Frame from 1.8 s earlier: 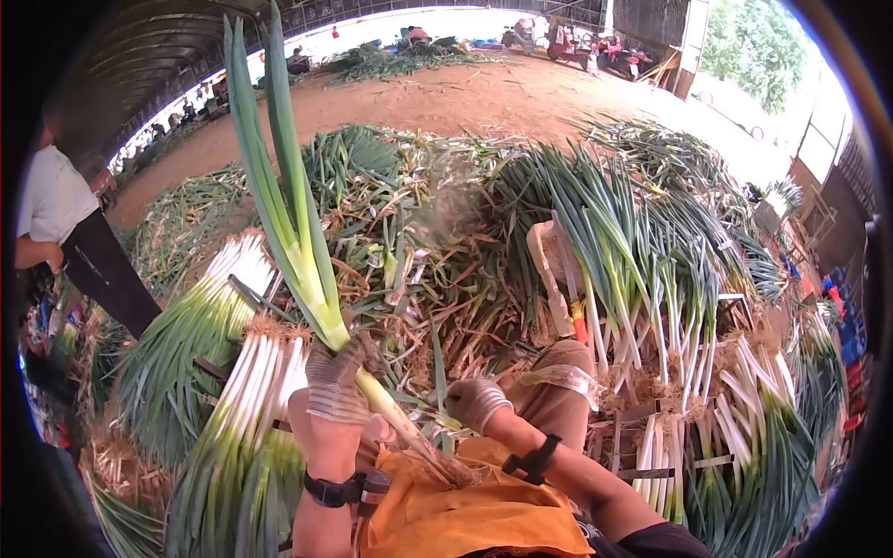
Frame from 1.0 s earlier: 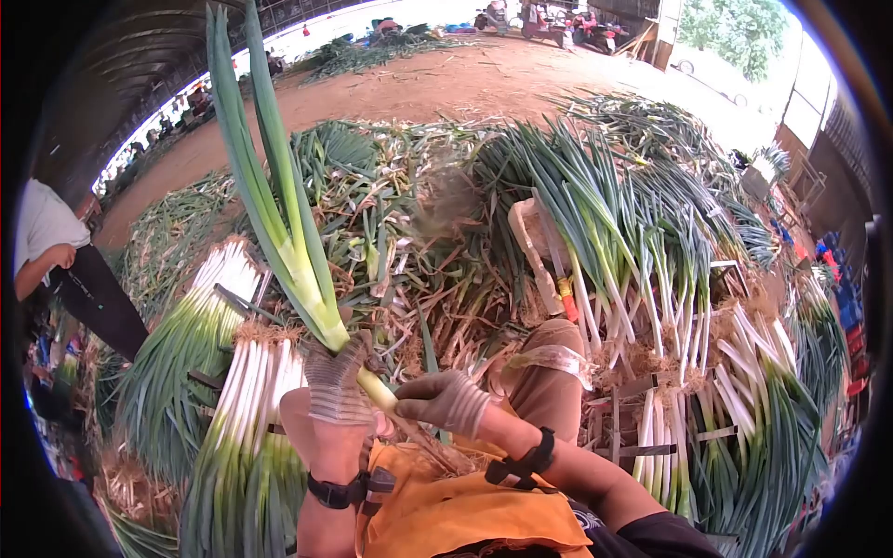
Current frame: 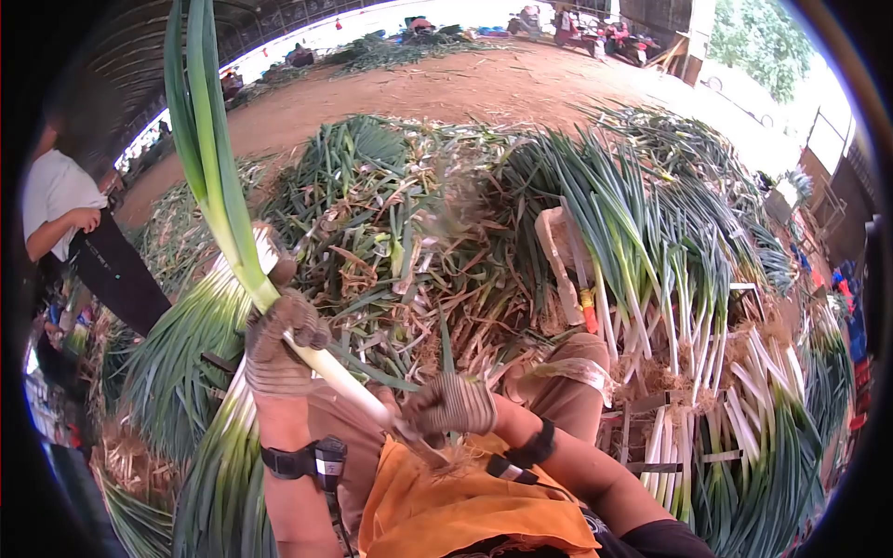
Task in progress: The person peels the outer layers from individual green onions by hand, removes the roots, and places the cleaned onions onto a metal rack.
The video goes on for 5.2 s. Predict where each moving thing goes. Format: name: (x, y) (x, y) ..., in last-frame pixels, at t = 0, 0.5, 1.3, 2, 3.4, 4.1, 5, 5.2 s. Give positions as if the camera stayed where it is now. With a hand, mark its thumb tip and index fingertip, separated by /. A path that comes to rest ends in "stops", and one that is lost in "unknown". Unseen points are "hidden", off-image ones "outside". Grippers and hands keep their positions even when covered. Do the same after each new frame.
green onion with long white stalk: (261, 290) (228, 267) (429, 279) (558, 188) (523, 228) (769, 454) hidden hidden
left hand: (283, 307)/(292, 263) (263, 274)/(250, 252) (371, 411)/(390, 418) (405, 405)/(398, 393) (437, 408)/(424, 377) (437, 392)/(439, 383) (371, 327)/(375, 323) (373, 330)/(376, 327)
right hand: (416, 422)/(424, 432) (427, 366)/(425, 354) (424, 282)/(408, 278) (564, 179)/(544, 179) (522, 222)/(509, 210) (776, 466)/(777, 456) (461, 352)/(472, 353) (464, 353)/(469, 358)

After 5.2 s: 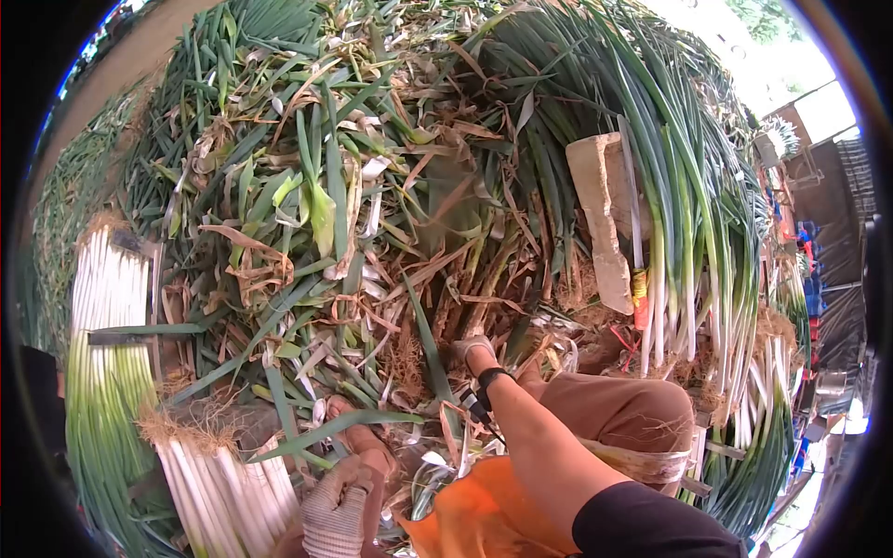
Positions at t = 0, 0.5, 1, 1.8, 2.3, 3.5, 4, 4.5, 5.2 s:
thick green onion with fanned leaves: (465, 286) (549, 328) outside (373, 550) hidden outside hidden hidden hidden
left hand: (353, 482)/(351, 463) (392, 475)/(395, 462) outside/(574, 538) (427, 546)/(403, 539) outside outside unknown
right hand: (454, 350)/(460, 352) (486, 473)/(489, 472) outside outside/(520, 551) outside (594, 557)/(579, 547) outside outside outside

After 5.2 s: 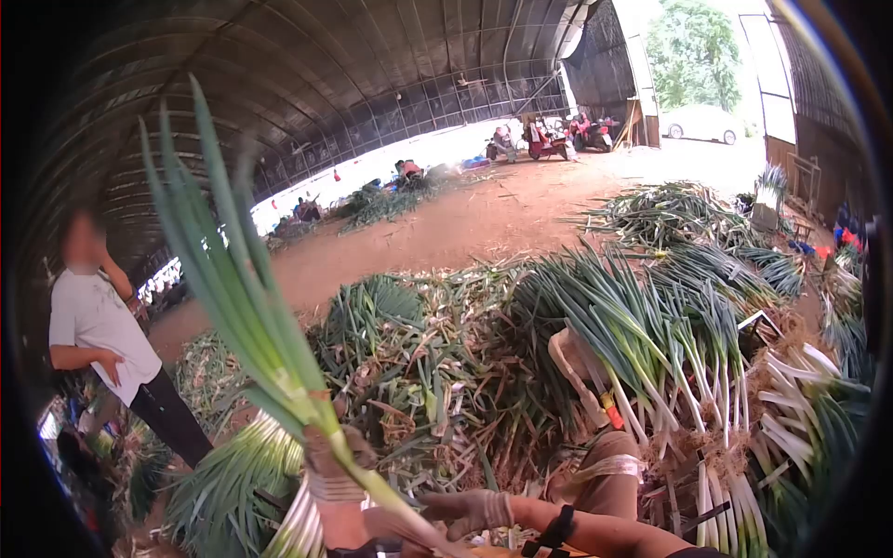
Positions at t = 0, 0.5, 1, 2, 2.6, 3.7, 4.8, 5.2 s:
thick green onion with fanned leaves: (318, 416) (392, 427) (427, 451) (366, 474) (317, 452) (366, 439) (399, 455) (408, 440)
left hand: (303, 422)/(336, 406) (364, 475)/(387, 465) (408, 514)/(416, 508) (381, 490)/(387, 468) (337, 456)/(342, 445) (372, 442)/(374, 439) (406, 491)/(402, 477) (419, 476)/(425, 457)
right hand: (442, 531)/(424, 503) (458, 545)/(451, 534) (477, 555)/(467, 547) (454, 546)/(455, 539) (526, 510)/(526, 507) (406, 485)/(405, 473) (405, 456)/(400, 442) (402, 449)/(402, 442)

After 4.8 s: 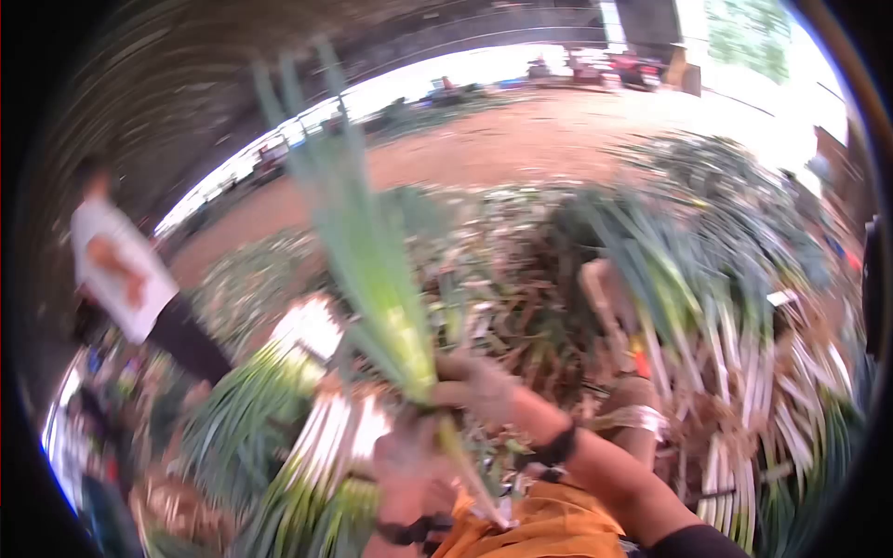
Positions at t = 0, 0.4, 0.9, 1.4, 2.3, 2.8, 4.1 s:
thick green onion with fanned leaves: (421, 388) (433, 370) (457, 365) (460, 360) (442, 373) (376, 363) (352, 417)
left hand: (425, 429)/(421, 412) (442, 414)/(450, 391) (452, 416)/(456, 410) (456, 435)/(457, 434) (478, 453)/(483, 452) (387, 384)/(412, 383) (360, 406)/(370, 418)
right hand: (429, 393)/(424, 374) (425, 383)/(426, 373) (449, 376)/(446, 364) (451, 376)/(450, 368) (439, 390)/(435, 381) (442, 407)/(424, 399) (520, 504)/(520, 512)

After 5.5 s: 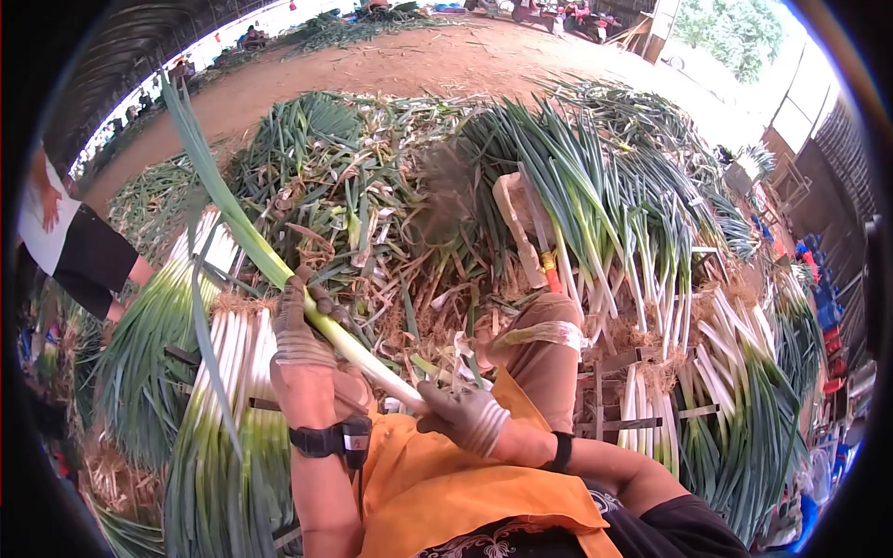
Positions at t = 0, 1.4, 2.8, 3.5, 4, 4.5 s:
thick green onion with fanned leaves: (286, 282) (167, 279) (265, 298) (305, 293) (295, 311) (401, 341)
left hand: (288, 282)/(306, 272) (172, 251)/(187, 252) (326, 300)/(334, 308) (295, 315)/(310, 311) (294, 322)/(307, 313) (328, 277)/(340, 262)
right hand: (426, 426)/(421, 396) (489, 388)/(482, 384) (378, 386)/(382, 380) (464, 449)/(464, 452) (454, 412)/(444, 387) (465, 393)/(452, 355)

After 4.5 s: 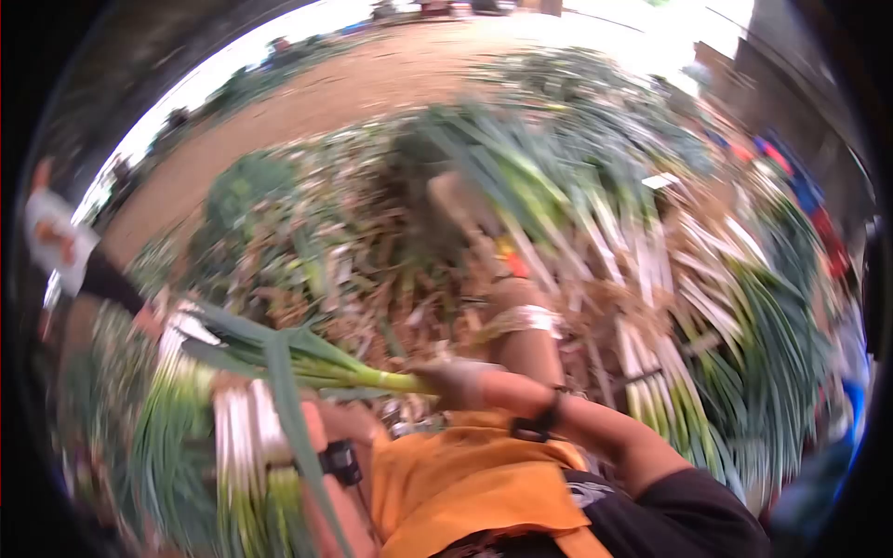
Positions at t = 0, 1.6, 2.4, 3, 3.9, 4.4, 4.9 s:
green onion with dry brownish skin: hidden (399, 299) (370, 235) (347, 276) (295, 303) (335, 322) (331, 322)
left hand: (278, 343)/(287, 325) (266, 349)/(269, 345) (260, 352)/(262, 349) (333, 287)/(365, 286) (297, 302)/(306, 303) (314, 310)/(329, 301) (316, 324)/(325, 322)
right hand: (439, 408)/(418, 375) (378, 343)/(382, 342) (380, 283)/(384, 288) (380, 381)/(388, 376) (408, 399)/(408, 382) (387, 413)/(388, 403) (387, 403)/(385, 393)

